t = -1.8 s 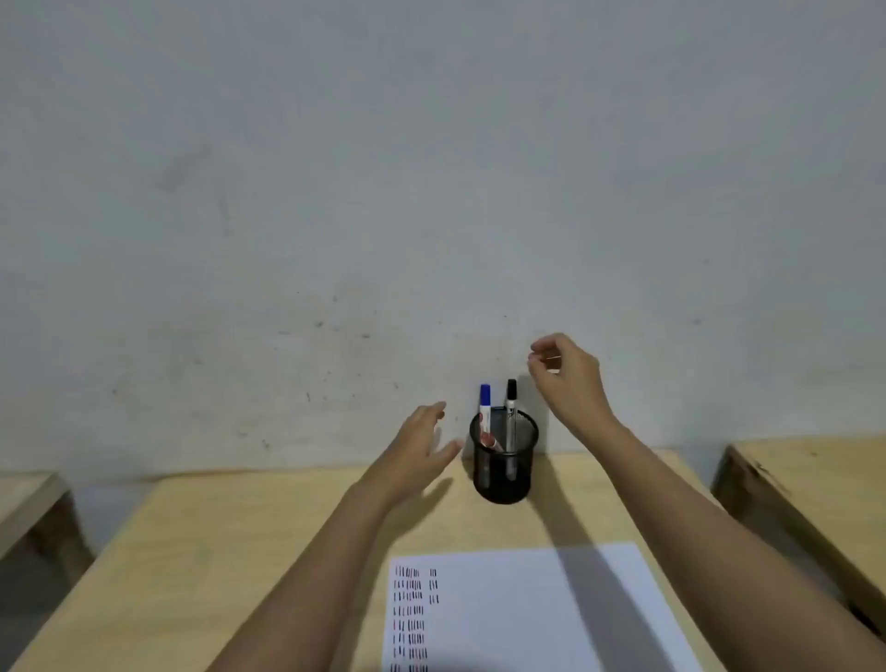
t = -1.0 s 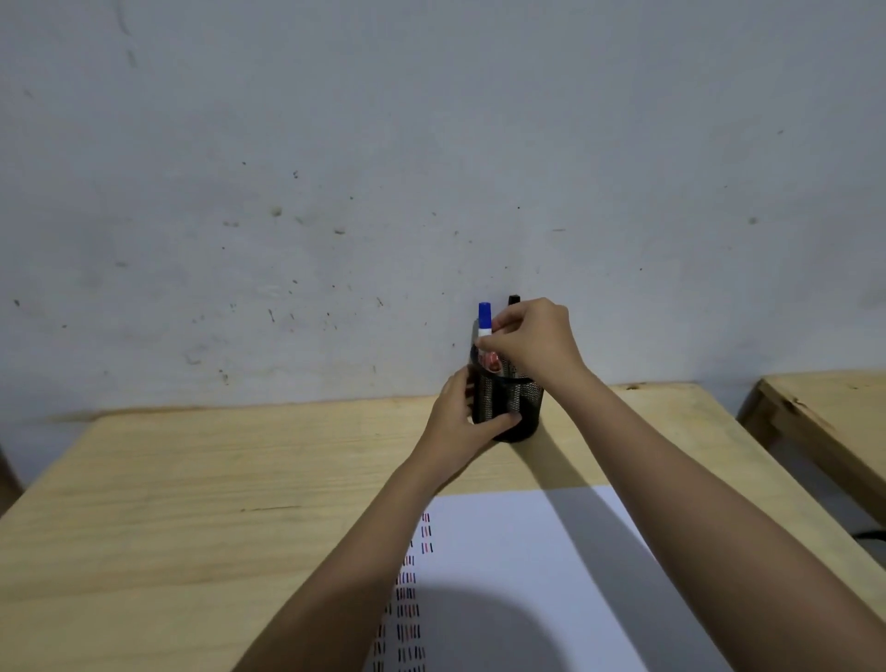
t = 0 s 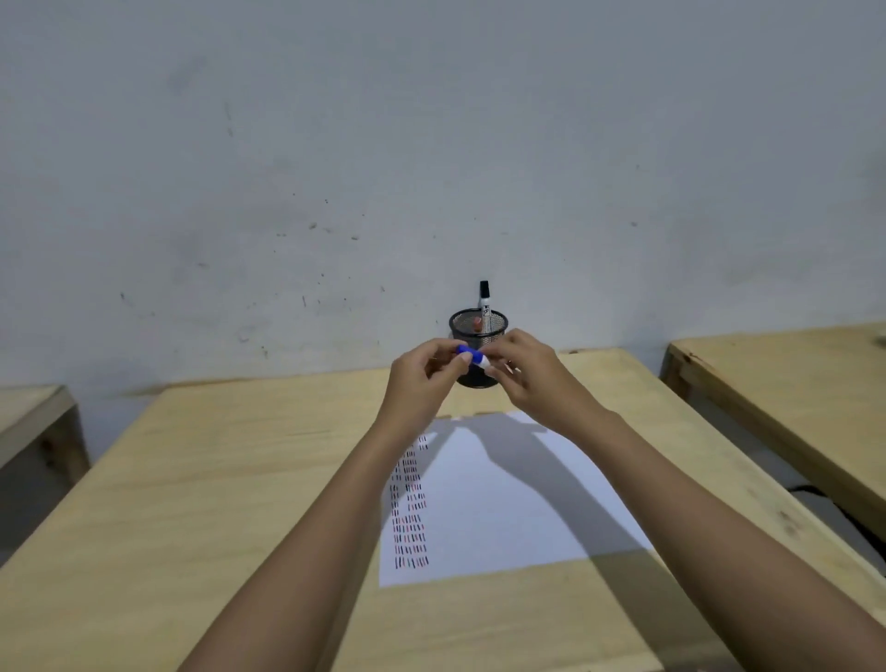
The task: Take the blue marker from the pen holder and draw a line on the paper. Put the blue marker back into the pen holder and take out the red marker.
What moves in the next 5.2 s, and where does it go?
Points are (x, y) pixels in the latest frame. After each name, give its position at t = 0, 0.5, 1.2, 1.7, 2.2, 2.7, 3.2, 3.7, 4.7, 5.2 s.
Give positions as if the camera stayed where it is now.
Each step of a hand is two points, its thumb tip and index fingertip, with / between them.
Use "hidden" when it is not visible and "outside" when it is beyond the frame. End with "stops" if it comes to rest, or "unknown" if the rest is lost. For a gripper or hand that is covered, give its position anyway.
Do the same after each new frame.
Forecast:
blue marker: (486, 363) (453, 382) (488, 375) (483, 400) (460, 401) (454, 402) (453, 402) (486, 392) (503, 374) (465, 369)
blue marker cap: (469, 353) (396, 373) (380, 403) (356, 435) (356, 441) (356, 441) (356, 441) (358, 439) (440, 386) (403, 360)
left hand: (464, 356)/(467, 350) (395, 376)/(401, 371) (371, 405)/(379, 413) (358, 439)/(352, 445) (426, 482)/(402, 466) (426, 484)/(403, 443) (427, 483)/(403, 450) (371, 434)/(364, 417) (437, 382)/(437, 375) (401, 355)/(399, 348)
right hand: (489, 365)/(476, 356) (481, 392)/(479, 383) (482, 368)/(476, 368) (459, 397)/(462, 398) (429, 423)/(434, 422) (423, 427)/(432, 426) (423, 428)/(431, 426) (449, 395)/(449, 397) (448, 376)/(461, 377) (487, 378)/(487, 369)

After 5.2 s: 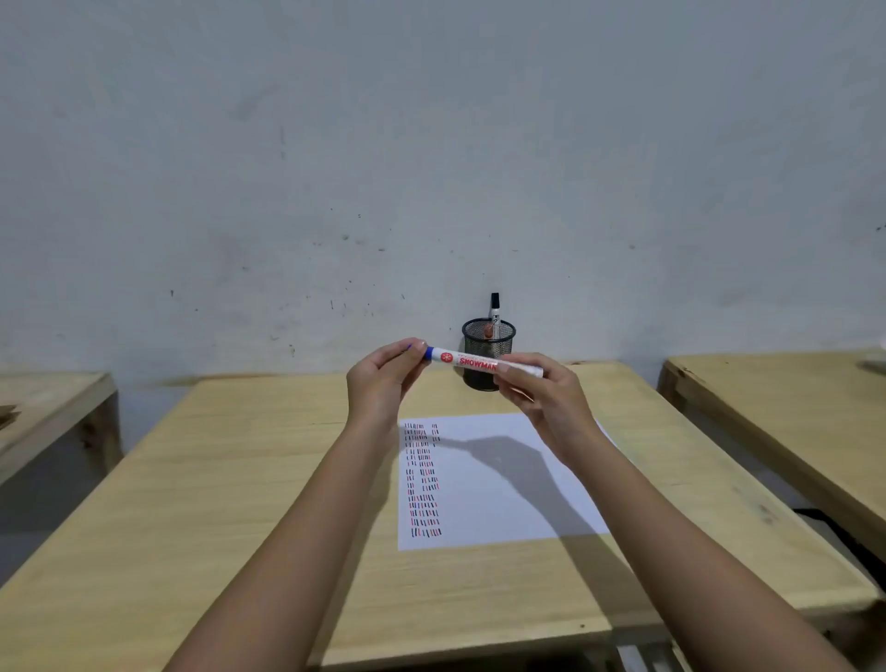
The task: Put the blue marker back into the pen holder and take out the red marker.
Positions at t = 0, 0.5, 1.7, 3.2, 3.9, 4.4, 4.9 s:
blue marker: (479, 363) (496, 353) (478, 330) (472, 334) stops
red marker: (489, 338) (489, 338) (489, 338) (498, 302) (495, 352) (507, 375) (481, 375)
blue marker cap: (426, 352) (486, 305) (480, 308) (472, 308) stops
red marker cap: (489, 331) (489, 331) (489, 331) (495, 285) (464, 332) (459, 379) (432, 383)
left hand: (424, 348)/(423, 342) (495, 300)/(494, 290) (500, 362)/(483, 334) (472, 286)/(479, 297) (456, 325)/(464, 326) (445, 378)/(455, 380) (424, 383)/(433, 385)
right hand: (498, 370)/(499, 361) (490, 364)/(490, 353) (474, 321)/(475, 321) (501, 299)/(495, 288) (498, 354)/(494, 351) (523, 369)/(525, 369) (465, 369)/(459, 374)

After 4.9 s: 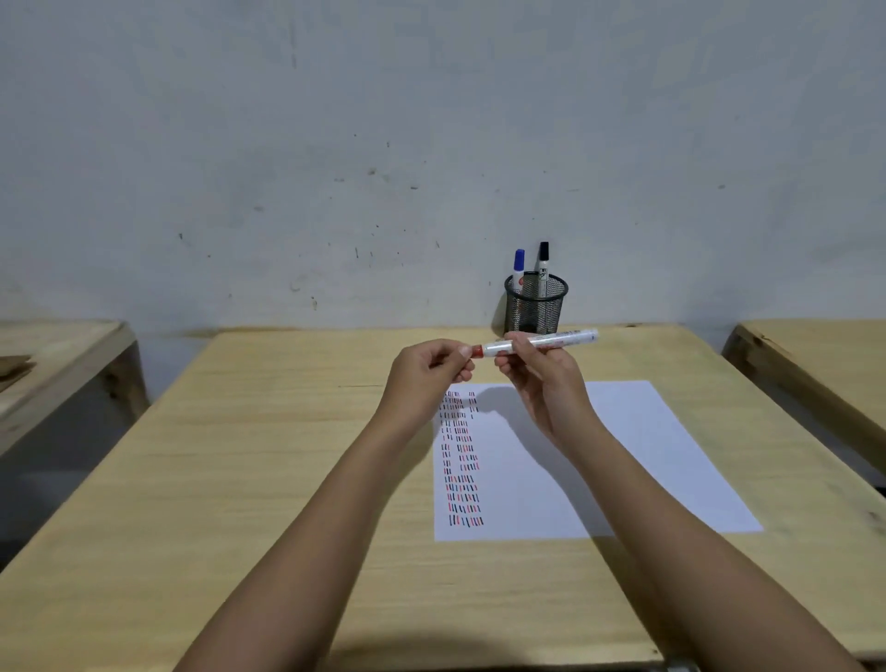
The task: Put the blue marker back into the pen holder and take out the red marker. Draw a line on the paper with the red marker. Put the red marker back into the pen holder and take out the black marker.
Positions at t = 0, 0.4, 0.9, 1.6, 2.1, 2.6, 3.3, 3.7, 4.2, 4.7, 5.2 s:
red marker: (533, 342) (546, 353) (541, 352) (517, 369) (515, 368) (542, 367) (566, 348) (573, 340) (571, 333) (549, 317) (550, 313)
red marker cap: (475, 351) (398, 372) (404, 380) (412, 390) (412, 390) (412, 390) (457, 366) (487, 349) (507, 340) (486, 314) (533, 266)
left hand: (465, 350)/(476, 353) (405, 381)/(403, 387) (420, 377)/(401, 361) (473, 456)/(445, 405) (475, 455)/(446, 405) (475, 454)/(446, 404) (426, 377)/(434, 382) (476, 347)/(477, 341) (499, 336)/(506, 335) (476, 308)/(479, 300) (534, 250)/(539, 248)
right hand: (514, 335)/(508, 341) (526, 346)/(522, 349) (492, 367)/(509, 359) (479, 387)/(492, 389) (478, 387)/(489, 390) (501, 365)/(503, 367) (523, 349)/(521, 346) (526, 336)/(527, 334) (522, 329)/(524, 330) (553, 317)/(556, 309) (546, 326)/(543, 307)

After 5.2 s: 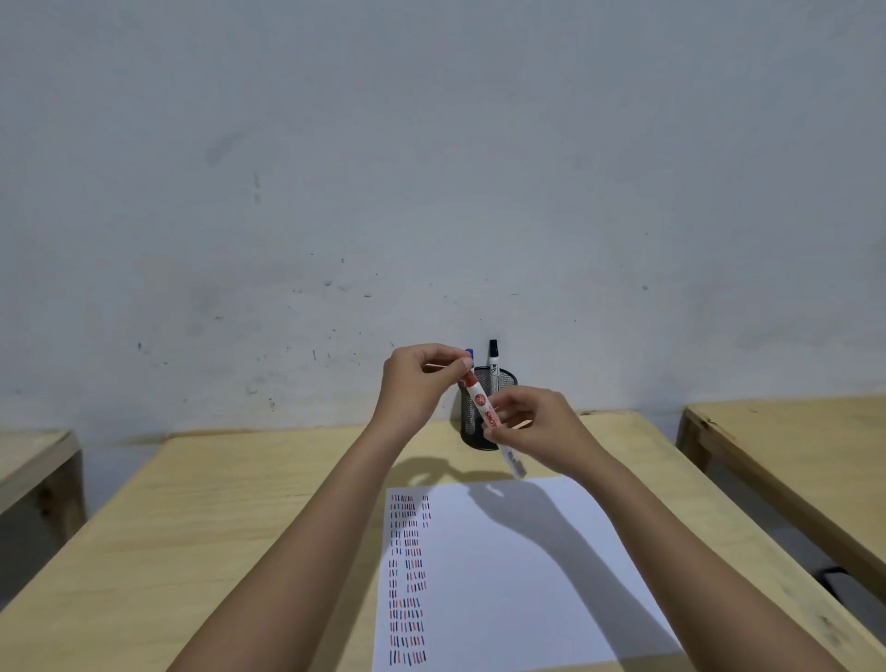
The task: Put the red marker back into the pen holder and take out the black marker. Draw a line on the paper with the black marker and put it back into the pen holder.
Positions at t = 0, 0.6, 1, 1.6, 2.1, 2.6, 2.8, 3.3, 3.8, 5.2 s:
red marker: (490, 417) (508, 347) (479, 379) stops
black marker: (494, 378) (494, 378) (494, 378) (496, 383) (496, 385) (515, 343) (517, 372) (484, 442) (463, 431) (494, 460)
red marker cap: (468, 376) (525, 314) (477, 350) stops
black marker cap: (493, 348) (493, 348) (493, 348) (493, 348) (491, 349) (512, 310) (504, 337) (476, 443) (419, 423) (369, 499)
left hand: (469, 359)/(474, 358) (490, 421)/(477, 400) (503, 419)/(478, 395) (502, 420)/(480, 391) (503, 419)/(480, 388) (490, 419)/(476, 397) (480, 402)/(471, 388) (473, 437)/(471, 429) (411, 422)/(412, 416) (383, 487)/(362, 469)
right hand: (487, 431)/(481, 413) (498, 348)/(509, 341) (471, 382)/(480, 378) (496, 357)/(493, 352) (487, 359)/(491, 355) (509, 323)/(511, 313) (507, 352)/(504, 341) (484, 450)/(474, 443) (478, 446)/(474, 444) (442, 469)/(456, 469)

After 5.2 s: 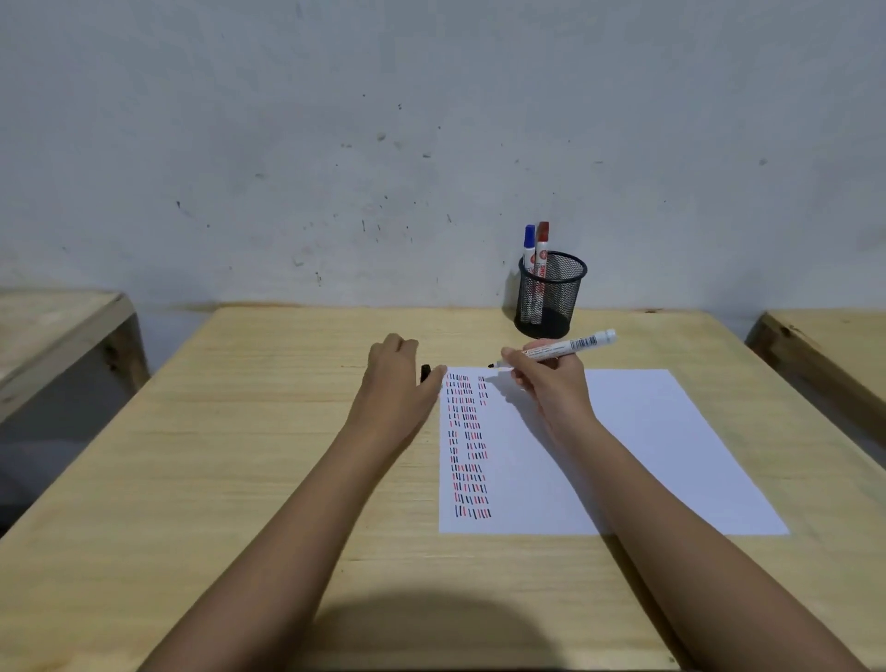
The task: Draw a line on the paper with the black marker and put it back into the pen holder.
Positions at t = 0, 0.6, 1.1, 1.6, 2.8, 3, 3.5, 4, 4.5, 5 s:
black marker: (552, 349) (536, 352) (534, 352) (559, 354) (585, 322) (577, 319) (527, 332) (614, 215) (573, 243) (563, 265)
black marker cap: (425, 373) (425, 373) (425, 373) (425, 373) (517, 330) (508, 328) (489, 284) (652, 169) (583, 210) (568, 234)
left hand: (443, 362)/(418, 345) (482, 441)/(453, 386) (483, 442)/(453, 386) (444, 385)/(417, 339) (514, 327)/(517, 323) (506, 326)/(505, 319) (494, 277)/(493, 263) (540, 275)/(519, 256) (572, 304)/(543, 274) (567, 306)/(542, 275)
right hand: (505, 349)/(521, 350) (497, 367)/(511, 366) (498, 371)/(511, 367) (525, 344)/(521, 344) (537, 311)/(533, 320) (532, 313)/(537, 316) (530, 357)/(528, 334) (590, 231)/(602, 214) (561, 244)/(569, 247) (554, 251)/(560, 244)

